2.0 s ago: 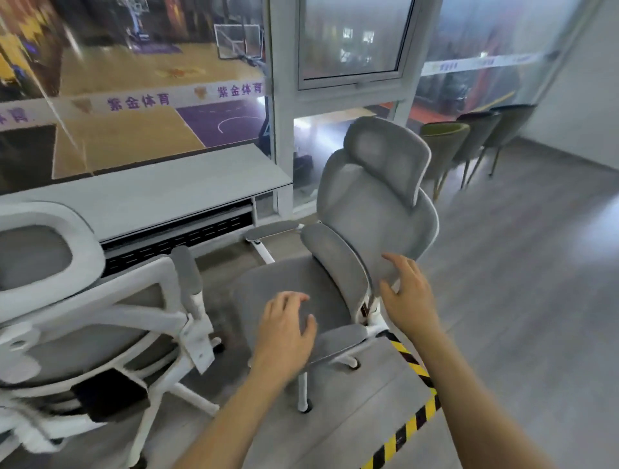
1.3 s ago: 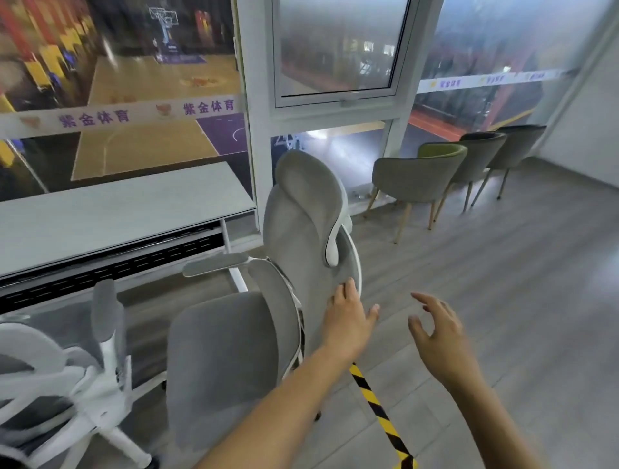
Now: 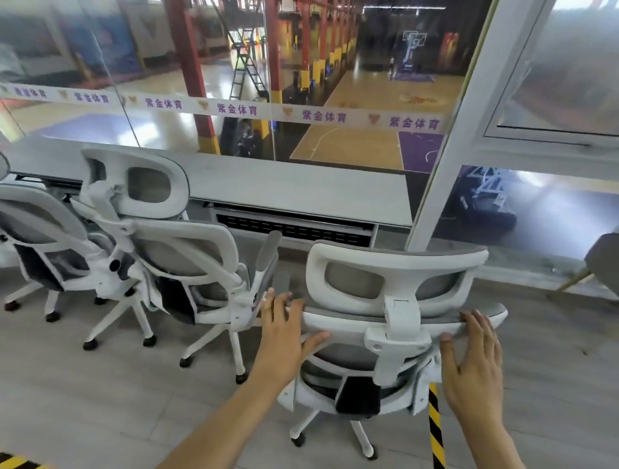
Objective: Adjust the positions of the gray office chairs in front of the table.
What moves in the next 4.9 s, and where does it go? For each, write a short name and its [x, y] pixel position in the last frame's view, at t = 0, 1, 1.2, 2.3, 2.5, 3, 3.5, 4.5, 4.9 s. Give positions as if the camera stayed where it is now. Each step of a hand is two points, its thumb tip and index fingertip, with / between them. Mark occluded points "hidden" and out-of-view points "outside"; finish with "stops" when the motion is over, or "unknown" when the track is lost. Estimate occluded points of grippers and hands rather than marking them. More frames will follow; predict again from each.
gray office chair with white frame: [387, 338] [377, 239] [374, 234] [232, 188] [232, 188] [232, 188] [232, 188] [346, 233] [361, 243]
gray office chair with white frame: [169, 256] [169, 256] [169, 256] [166, 241] [157, 245] [182, 235] [187, 221] [182, 213] [180, 211]
left hand: [327, 328]/[302, 306] [334, 239]/[323, 225] [332, 239]/[324, 223] [128, 213]/[105, 199] [120, 211]/[76, 189] [159, 206]/[131, 184] [167, 195]/[148, 178] [228, 226]/[245, 208] [230, 225]/[246, 207]
right hand: [447, 336]/[463, 316] [422, 246]/[438, 238] [421, 246]/[439, 239] [188, 229]/[197, 219] [173, 229]/[185, 224] [210, 222]/[220, 217] [236, 215]/[243, 202] [308, 233]/[317, 226] [309, 233]/[318, 225]

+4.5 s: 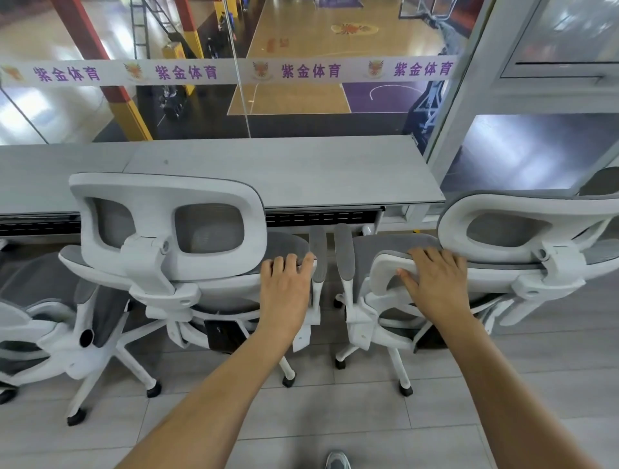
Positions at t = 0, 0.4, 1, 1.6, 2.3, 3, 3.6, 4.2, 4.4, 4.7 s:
gray office chair with white frame: [493, 280] [492, 279] [442, 291] [325, 328] stops
gray office chair with white frame: [198, 276] [199, 277] [179, 290] [101, 322] [101, 322] [139, 279] [193, 283] [249, 284] [259, 282] [163, 328]
gray office chair with white frame: [48, 324] [48, 324] [48, 324] [48, 324] outside outside outside outside outside outside
left hand: [288, 289]/[305, 254] [291, 287]/[307, 254] [245, 314]/[250, 296] outside outside outside outside outside outside outside
right hand: [404, 273]/[415, 260] [407, 272]/[415, 258] [313, 275]/[312, 258] [27, 342]/[26, 326] outside [70, 270]/[86, 259] [73, 269]/[84, 260] [84, 277]/[93, 265] [84, 277]/[92, 264] [45, 279]/[52, 256]

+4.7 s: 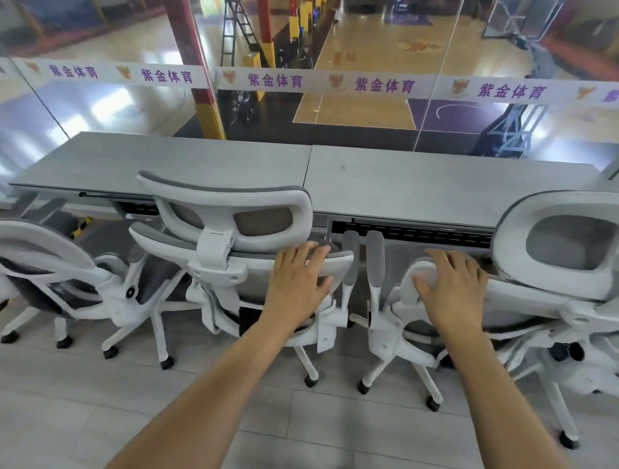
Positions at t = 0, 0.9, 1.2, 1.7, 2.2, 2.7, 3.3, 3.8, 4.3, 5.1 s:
gray office chair with white frame: [63, 276] [63, 276] [63, 276] [53, 255] [65, 253] [82, 254] [82, 244] stops
left hand: [329, 276]/[323, 249] [12, 311]/[22, 296] outside outside outside outside outside outside outside outside
right hand: [421, 279]/[432, 258] [91, 295]/[101, 274] [19, 261]/[24, 239] outside outside outside outside/[16, 220] outside outside outside

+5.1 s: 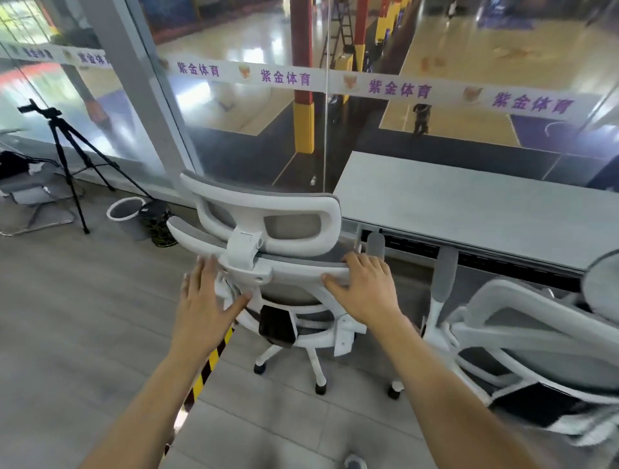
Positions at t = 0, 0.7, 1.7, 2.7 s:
gray office chair with white frame: [537, 358] [537, 358] outside outside
gray office chair with white frame: [271, 271] [295, 276] [330, 274] [322, 275]
left hand: [252, 291]/[217, 256] [283, 294]/[256, 250] [336, 295]/[300, 251] [329, 294]/[292, 252]
right hand: [326, 276]/[344, 263] [356, 295]/[376, 287] [490, 284]/[500, 267] [552, 329]/[565, 315]

